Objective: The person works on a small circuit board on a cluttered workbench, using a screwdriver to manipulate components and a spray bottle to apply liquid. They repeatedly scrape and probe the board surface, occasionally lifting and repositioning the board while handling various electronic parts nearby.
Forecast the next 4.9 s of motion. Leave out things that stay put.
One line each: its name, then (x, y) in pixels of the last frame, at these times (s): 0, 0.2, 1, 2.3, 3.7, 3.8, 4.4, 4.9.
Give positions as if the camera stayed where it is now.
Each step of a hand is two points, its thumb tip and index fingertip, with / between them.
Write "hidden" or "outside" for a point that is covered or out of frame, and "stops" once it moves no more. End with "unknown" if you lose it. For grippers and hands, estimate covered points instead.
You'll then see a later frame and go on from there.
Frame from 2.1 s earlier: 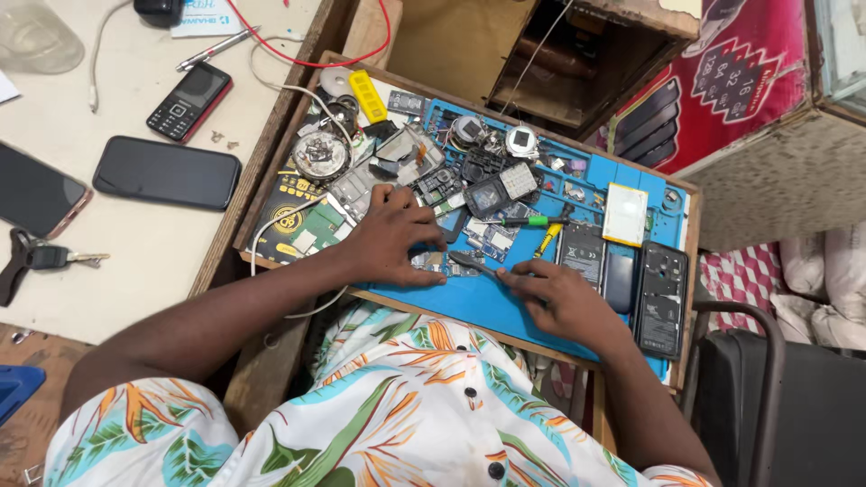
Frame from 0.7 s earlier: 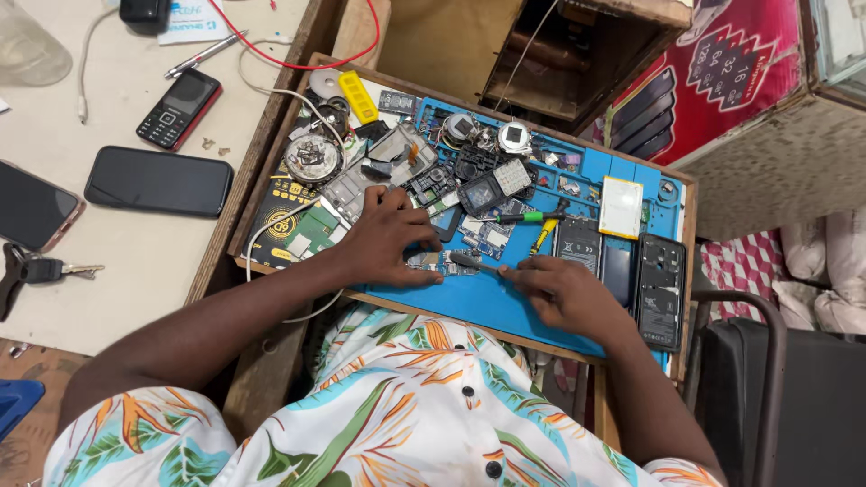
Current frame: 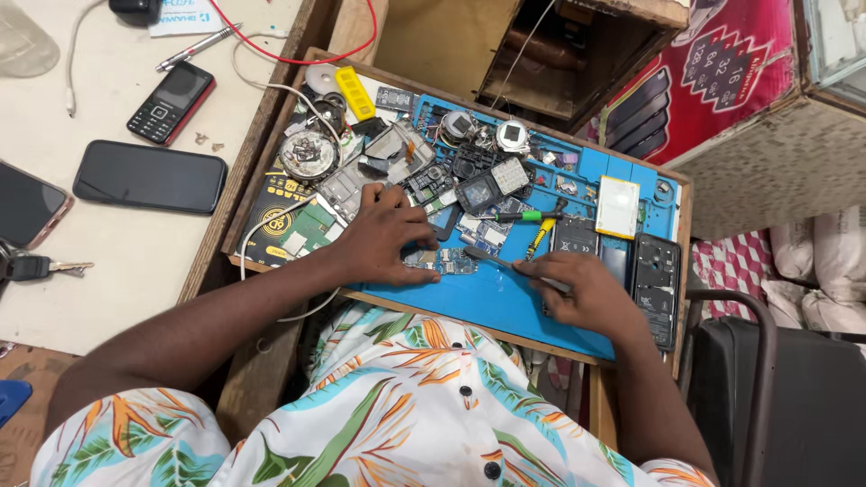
right hand: (541, 290)/(517, 267) (545, 293)/(519, 267) (550, 283)/(539, 263) (539, 294)/(516, 272) (555, 291)/(524, 267) (550, 288)/(523, 267) (542, 287)/(513, 264) (548, 286)/(515, 261)

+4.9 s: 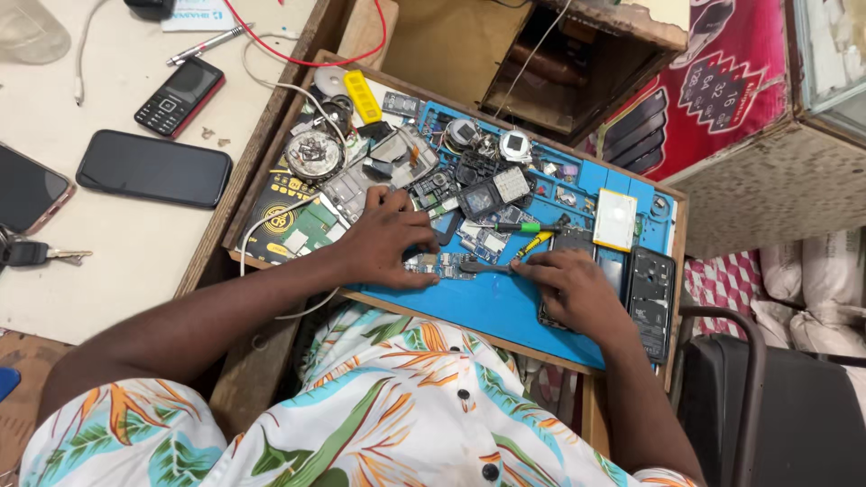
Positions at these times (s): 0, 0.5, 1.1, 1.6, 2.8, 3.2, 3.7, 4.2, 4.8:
grey and white toothbrush: (520, 271) (509, 267) (511, 267) (508, 264) (501, 261) (521, 252) (497, 263) (509, 257) (511, 253)
right hand: (543, 289)/(512, 264) (538, 284)/(506, 265) (536, 282)/(507, 266) (540, 281)/(508, 264) (536, 275)/(507, 259) (538, 270)/(511, 255) (522, 275)/(499, 260) (534, 272)/(505, 256) (529, 271)/(502, 253)

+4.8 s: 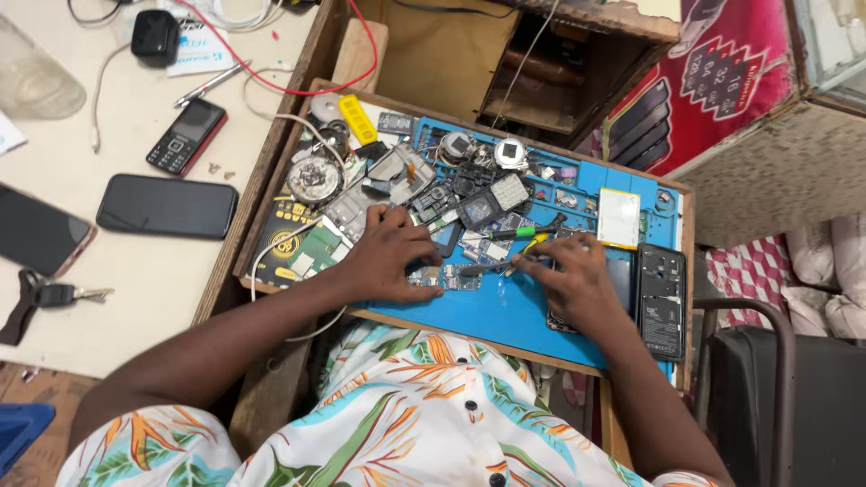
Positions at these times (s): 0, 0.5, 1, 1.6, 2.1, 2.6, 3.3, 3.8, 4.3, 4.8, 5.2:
grey and white toothbrush: (520, 262) (515, 272) (520, 271) (516, 274) (516, 276) (510, 284) (504, 293) (501, 287) stops
right hand: (540, 279)/(510, 263) (537, 289)/(508, 270) (534, 288)/(514, 268) (524, 287)/(516, 266) (525, 286)/(516, 265) (533, 301)/(506, 280) (527, 309)/(497, 285) (604, 318)/(608, 277) (768, 315)/(784, 273) (537, 270)/(546, 248) (562, 338)/(579, 311)

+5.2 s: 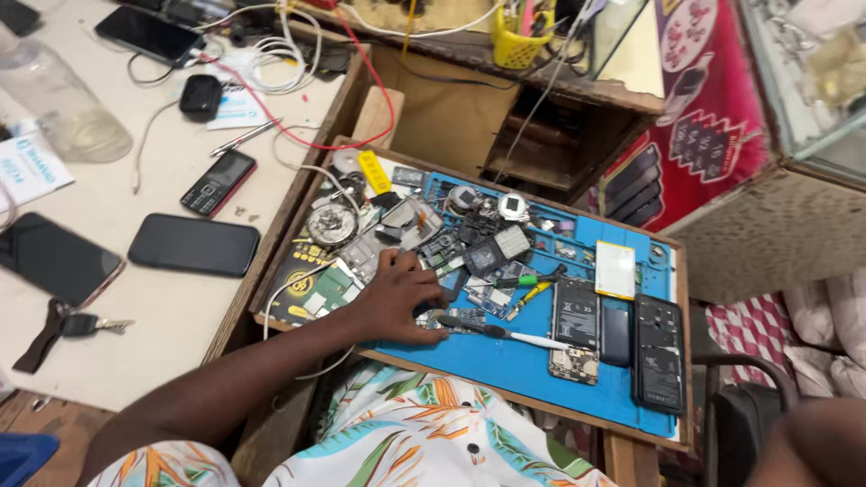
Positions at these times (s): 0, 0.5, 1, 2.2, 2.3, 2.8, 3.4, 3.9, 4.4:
small blue circuit board: (451, 319) (451, 319) (452, 316) (436, 303) (434, 308) (434, 308) stops
left hand: (439, 341)/(440, 306) (443, 340)/(436, 308) (440, 342)/(439, 306) (428, 325)/(415, 290) (424, 329)/(416, 297) (432, 330)/(415, 300) (433, 334)/(417, 305) stops
right hand: (564, 381)/(579, 357) outside (492, 338)/(511, 328) (502, 342)/(488, 326) (503, 343)/(487, 325) (507, 343)/(487, 323) (506, 347)/(486, 331) (505, 347)/(483, 327) (511, 349)/(488, 331)

